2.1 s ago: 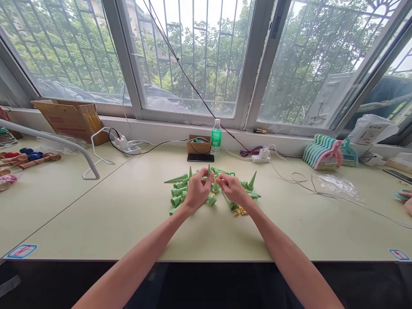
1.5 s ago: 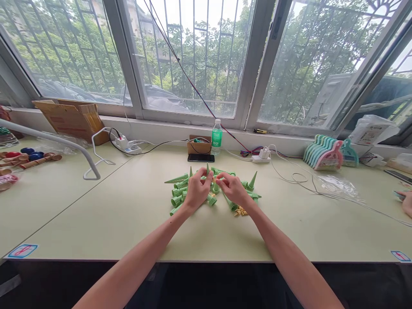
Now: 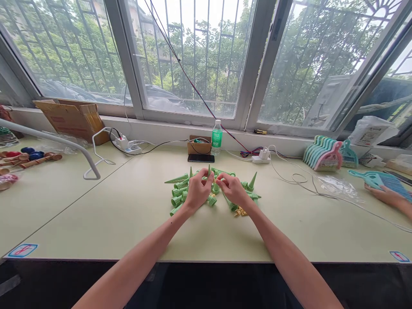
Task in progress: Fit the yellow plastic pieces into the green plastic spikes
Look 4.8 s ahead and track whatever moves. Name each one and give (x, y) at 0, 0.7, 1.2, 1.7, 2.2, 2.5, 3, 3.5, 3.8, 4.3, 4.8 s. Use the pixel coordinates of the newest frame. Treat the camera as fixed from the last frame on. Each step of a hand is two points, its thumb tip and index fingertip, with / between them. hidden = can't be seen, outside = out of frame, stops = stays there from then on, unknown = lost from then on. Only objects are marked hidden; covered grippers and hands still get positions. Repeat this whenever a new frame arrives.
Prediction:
green plastic spike: (209, 172) (209, 172) (207, 171) (209, 172) (210, 173) (212, 174) (212, 177) (213, 180) (216, 181) (216, 179) (213, 175)
left hand: (215, 174)/(212, 180) (216, 175)/(213, 179) (214, 173)/(210, 179) (216, 175)/(213, 179) (216, 175)/(214, 179) (218, 177)/(214, 182) (218, 178)/(216, 182) (219, 180)/(220, 181) (220, 182)/(222, 180) (219, 182)/(223, 179) (219, 180)/(218, 177)
right hand: (217, 181)/(219, 185) (217, 181)/(220, 186) (216, 180)/(218, 184) (218, 181)/(219, 185) (218, 180)/(221, 186) (219, 179)/(225, 187) (219, 179)/(225, 187) (220, 178)/(225, 188) (221, 179)/(225, 187) (221, 175)/(226, 186) (222, 172)/(229, 185)

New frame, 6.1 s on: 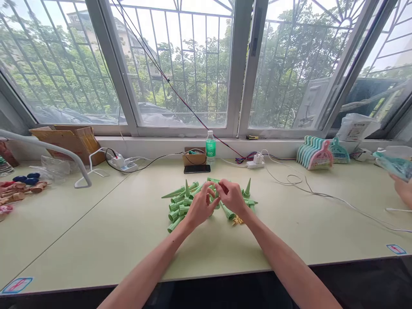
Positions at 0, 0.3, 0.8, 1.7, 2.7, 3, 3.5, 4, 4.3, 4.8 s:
left hand: (219, 198)/(216, 186) (220, 199)/(218, 199) (219, 198)/(215, 202) (216, 192)/(217, 190) (216, 193)/(219, 190) (216, 193)/(220, 188) (214, 191)/(217, 188) (215, 192)/(215, 191) stops

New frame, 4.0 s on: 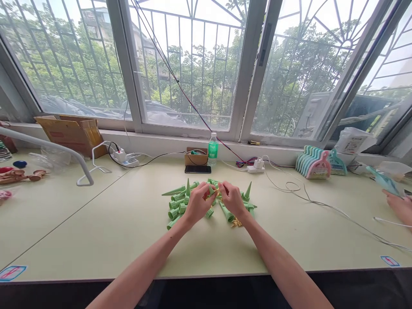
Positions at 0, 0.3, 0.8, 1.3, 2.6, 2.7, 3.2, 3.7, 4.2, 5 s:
right hand: (220, 184)/(225, 194) (219, 184)/(225, 194) (218, 185)/(223, 195) (218, 186)/(222, 196) (219, 185)/(220, 194) (219, 186)/(220, 194) (219, 186)/(220, 195) (220, 184)/(221, 193) (224, 181)/(222, 184) (214, 190)/(218, 194)

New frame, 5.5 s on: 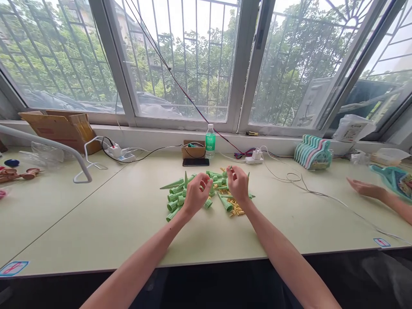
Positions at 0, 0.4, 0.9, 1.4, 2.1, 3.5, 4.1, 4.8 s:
green plastic spike: hidden hidden hidden hidden hidden hidden (227, 182) (222, 170)
right hand: (229, 169)/(227, 172) (232, 170)/(229, 168) (233, 169)/(231, 171) (231, 170)/(231, 178) (233, 169)/(233, 178) (225, 185)/(225, 180) (228, 185)/(225, 180) (224, 175)/(223, 172)

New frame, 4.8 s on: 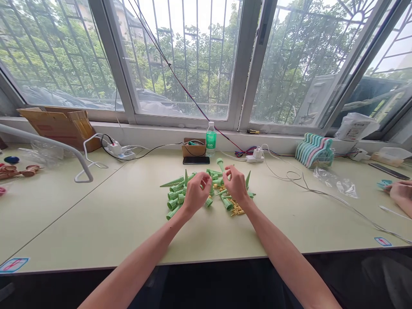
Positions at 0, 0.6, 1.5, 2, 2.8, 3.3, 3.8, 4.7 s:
green plastic spike: (222, 168) (206, 170) (197, 170) (198, 171) (190, 173) (200, 176) stops
green plastic spike: (208, 202) (208, 202) (208, 202) (207, 199) (207, 192) (236, 162) (240, 170) (240, 174)
left hand: (212, 179)/(211, 181) (207, 176)/(199, 162) (203, 171)/(202, 181) (203, 173)/(199, 183) (196, 173)/(197, 181) (203, 176)/(202, 186) (206, 176)/(201, 188) (207, 174)/(201, 186)
right hand: (225, 174)/(224, 171) (222, 172)/(218, 174) (208, 189)/(209, 191) (204, 201)/(202, 194) (207, 194)/(205, 186) (236, 165)/(240, 159) (239, 169)/(237, 168) (239, 172)/(239, 169)

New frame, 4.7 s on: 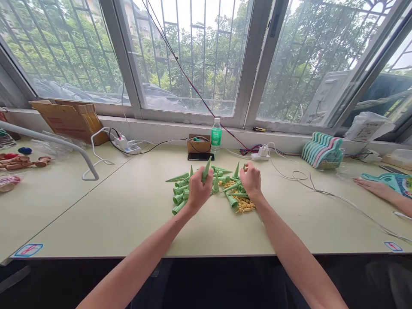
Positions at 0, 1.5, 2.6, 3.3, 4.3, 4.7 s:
green plastic spike: (207, 169) (219, 174) (222, 176) stops
small yellow plastic piece: hidden hidden hidden (227, 186) (269, 229) (269, 229)
left hand: (212, 170)/(207, 181) (221, 176)/(220, 183) (222, 178)/(222, 184) stops
right hand: (244, 169)/(244, 166) (231, 182)/(227, 176) (229, 186)/(225, 177) (228, 187)/(225, 178) (230, 172)/(237, 170) (251, 197)/(260, 192)

